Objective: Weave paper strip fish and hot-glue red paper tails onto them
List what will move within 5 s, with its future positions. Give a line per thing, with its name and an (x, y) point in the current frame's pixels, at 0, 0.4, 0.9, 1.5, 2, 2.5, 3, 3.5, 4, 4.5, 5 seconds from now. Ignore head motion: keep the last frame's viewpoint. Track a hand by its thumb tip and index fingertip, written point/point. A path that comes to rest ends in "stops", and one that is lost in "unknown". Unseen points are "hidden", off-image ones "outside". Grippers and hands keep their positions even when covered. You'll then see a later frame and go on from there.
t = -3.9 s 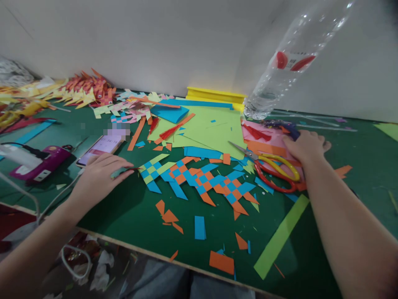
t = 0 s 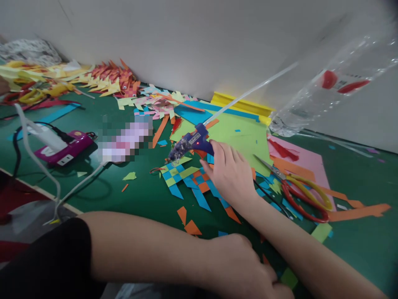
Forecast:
left hand: (264, 282)/(266, 287) (265, 287)/(268, 288) (264, 289)/(269, 291) (261, 286)/(269, 291) (267, 282)/(265, 286) (268, 287)/(265, 288) (271, 287)/(266, 288) stops

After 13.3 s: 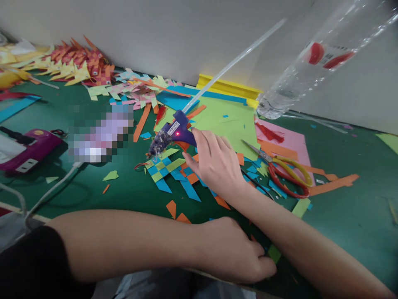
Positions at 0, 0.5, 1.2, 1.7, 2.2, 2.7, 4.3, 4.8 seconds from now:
blue hot glue gun with glue stick: (173, 130) (170, 132) (169, 132) (173, 133) (178, 135) (183, 137) (179, 133) (182, 132)
left hand: (259, 263)/(254, 263) (260, 263)/(254, 263) (258, 263)/(254, 264) (259, 265)/(255, 268) (238, 132)/(235, 137) (224, 99)/(224, 94) (285, 201)/(264, 198) (272, 277)/(255, 275)
right hand: (188, 151)/(193, 130) (193, 150)/(188, 133) (193, 151)/(188, 133) (189, 154)/(193, 133) (191, 151)/(196, 135) (191, 150)/(197, 132) (196, 146)/(190, 134) (189, 152)/(196, 134)

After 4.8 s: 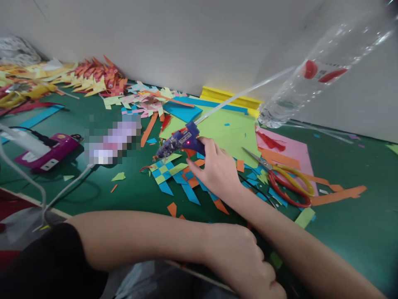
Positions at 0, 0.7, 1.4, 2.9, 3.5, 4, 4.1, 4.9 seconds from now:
blue hot glue gun with glue stick: (184, 139) (178, 138) (174, 141) stops
left hand: (268, 282)/(252, 281) (258, 281)/(247, 273) (260, 279)/(248, 270) (260, 273)/(247, 268) (258, 272)/(246, 267) (258, 269)/(245, 266) (260, 271)/(245, 267) (259, 273)/(247, 266)

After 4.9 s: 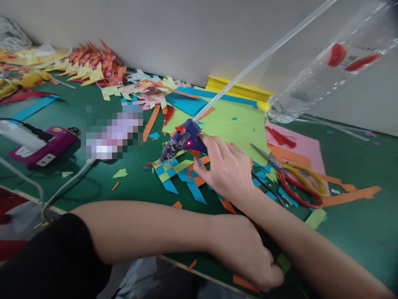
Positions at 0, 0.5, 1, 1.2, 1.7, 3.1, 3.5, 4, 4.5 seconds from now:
blue hot glue gun with glue stick: (185, 138) (191, 134) (237, 120) (282, 117) (363, 135) (339, 135) stops
red tassel tail: (281, 138) (281, 138) (281, 138) (281, 138) (281, 138) (281, 138) (297, 146) (311, 158) (329, 157)
left hand: (269, 277)/(255, 268) (270, 279)/(252, 267) (269, 281)/(250, 265) (267, 278)/(249, 265) (272, 281)/(250, 265) (274, 278)/(250, 263) (275, 279)/(250, 264) (302, 275)/(268, 267) (195, 121)/(190, 124)
right hand: (201, 156)/(200, 138) (199, 153)/(207, 133) (237, 144)/(252, 121) (273, 143)/(298, 120) (336, 154)/(380, 142) (294, 146)/(290, 146) (313, 153)/(307, 156) (334, 166)/(327, 164) (324, 170)/(318, 171)

